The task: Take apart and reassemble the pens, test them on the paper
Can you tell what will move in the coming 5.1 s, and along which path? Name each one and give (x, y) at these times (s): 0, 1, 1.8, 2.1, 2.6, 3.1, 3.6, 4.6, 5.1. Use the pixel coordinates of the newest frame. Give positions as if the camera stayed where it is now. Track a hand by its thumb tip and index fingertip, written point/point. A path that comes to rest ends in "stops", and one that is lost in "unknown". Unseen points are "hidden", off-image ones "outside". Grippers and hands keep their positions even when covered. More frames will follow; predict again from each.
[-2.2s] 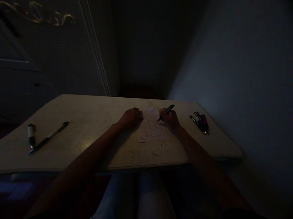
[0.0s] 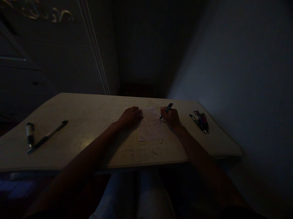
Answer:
green pen: (166, 111) (166, 110) (169, 108) (173, 105) (164, 104) (163, 107) (160, 109) (166, 103) (168, 107)
left hand: (142, 116)/(142, 114) (142, 116)/(141, 113) (142, 116)/(142, 112) (141, 116)/(142, 112) (140, 115)/(142, 115) (140, 116)/(141, 117) (140, 115)/(142, 114) (136, 106)/(136, 106) (134, 106)/(134, 106)
right hand: (161, 108)/(163, 116) (160, 107)/(163, 115) (163, 105)/(163, 112) (167, 101)/(165, 101) (156, 112)/(165, 96) (154, 116)/(159, 101) (153, 118)/(156, 105) (165, 103)/(163, 106) (166, 108)/(168, 107)

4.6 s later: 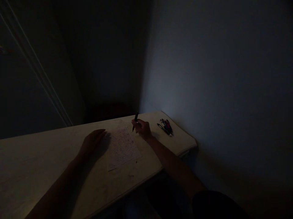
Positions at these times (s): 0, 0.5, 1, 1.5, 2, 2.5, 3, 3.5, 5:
green pen: (136, 120) (139, 123) (156, 129) (163, 130) stops
clear pen with black clip: outside outside outside outside outside outside (55, 160) (95, 141) (110, 135)
left hand: (105, 132)/(106, 131) (103, 132)/(104, 132) (103, 133)/(105, 133) (100, 133)/(103, 132) (48, 164)/(56, 157) outside (51, 163)/(53, 162) (96, 130)/(96, 133) (109, 138)/(107, 131)
right hand: (132, 122)/(132, 124) (137, 124)/(139, 123) (157, 131)/(156, 128) (135, 140)/(134, 140) (121, 138)/(120, 138) (121, 140)/(120, 141) (116, 139)/(121, 144) (119, 133)/(120, 139) (120, 132)/(120, 131)

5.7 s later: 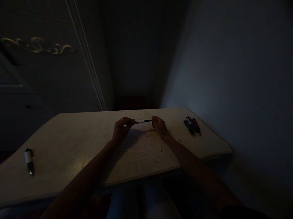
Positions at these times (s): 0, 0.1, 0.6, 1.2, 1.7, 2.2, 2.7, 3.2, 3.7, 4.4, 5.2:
left hand: (136, 122)/(135, 122) (136, 122)/(135, 121) (135, 123)/(135, 121) (132, 123)/(133, 124) (133, 121)/(133, 127) (137, 123)/(136, 121) (135, 120)/(134, 129) (139, 124)/(135, 121) (133, 118)/(132, 125) (134, 120)/(133, 121) (131, 118)/(131, 126)

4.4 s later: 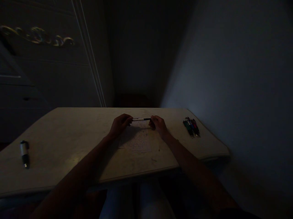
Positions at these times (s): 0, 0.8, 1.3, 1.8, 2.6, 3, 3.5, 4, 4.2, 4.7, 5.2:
left hand: (133, 118)/(132, 119) (130, 115)/(130, 124) (131, 118)/(130, 119) (130, 118)/(130, 119) (135, 122)/(137, 122) (136, 121)/(133, 126) (137, 123)/(137, 119) (135, 120)/(133, 120) (136, 123)/(134, 121) (132, 116)/(130, 126) (134, 119)/(129, 128)
right hand: (151, 115)/(151, 122) (152, 115)/(152, 121) (154, 121)/(153, 121) (155, 122)/(154, 121) (143, 128)/(140, 124) (145, 125)/(142, 124) (143, 126)/(143, 125) (143, 125)/(143, 124) (143, 125)/(143, 124) (143, 126)/(142, 126) (142, 127)/(141, 127)

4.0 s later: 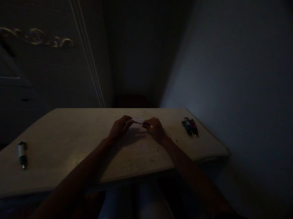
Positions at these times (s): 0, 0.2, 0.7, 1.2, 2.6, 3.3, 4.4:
clear pen with black clip: (137, 123) (138, 123) (136, 123) (136, 125) (137, 122) (134, 120) (129, 121)
left hand: (133, 121)/(132, 121) (135, 124)/(132, 121) (130, 117)/(128, 126) (132, 119)/(127, 129) (134, 122)/(131, 117) (128, 117)/(127, 122) (127, 122)/(128, 120)
right hand: (142, 126)/(142, 125) (142, 125)/(142, 124) (142, 126)/(141, 127) (141, 127)/(140, 127) (143, 125)/(141, 125) (143, 124)/(143, 122) (148, 123)/(146, 122)

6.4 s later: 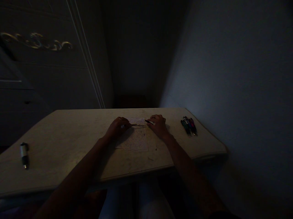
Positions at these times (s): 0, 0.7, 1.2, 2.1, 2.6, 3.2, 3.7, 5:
black pen grip section: (149, 122) (153, 119) (155, 124) hidden hidden hidden hidden (157, 127)
left hand: (130, 126)/(131, 126) (130, 125)/(131, 126) (130, 125)/(130, 126) (130, 125)/(131, 126) (129, 124)/(131, 125) (132, 127)/(132, 126) (126, 123)/(128, 121) (117, 124)/(119, 126)
right hand: (147, 123)/(147, 121) (152, 115)/(152, 114) (155, 118)/(154, 119) (142, 127)/(140, 125) (147, 123)/(146, 123) (152, 122)/(148, 121) (153, 116)/(151, 117) (157, 112)/(159, 124)

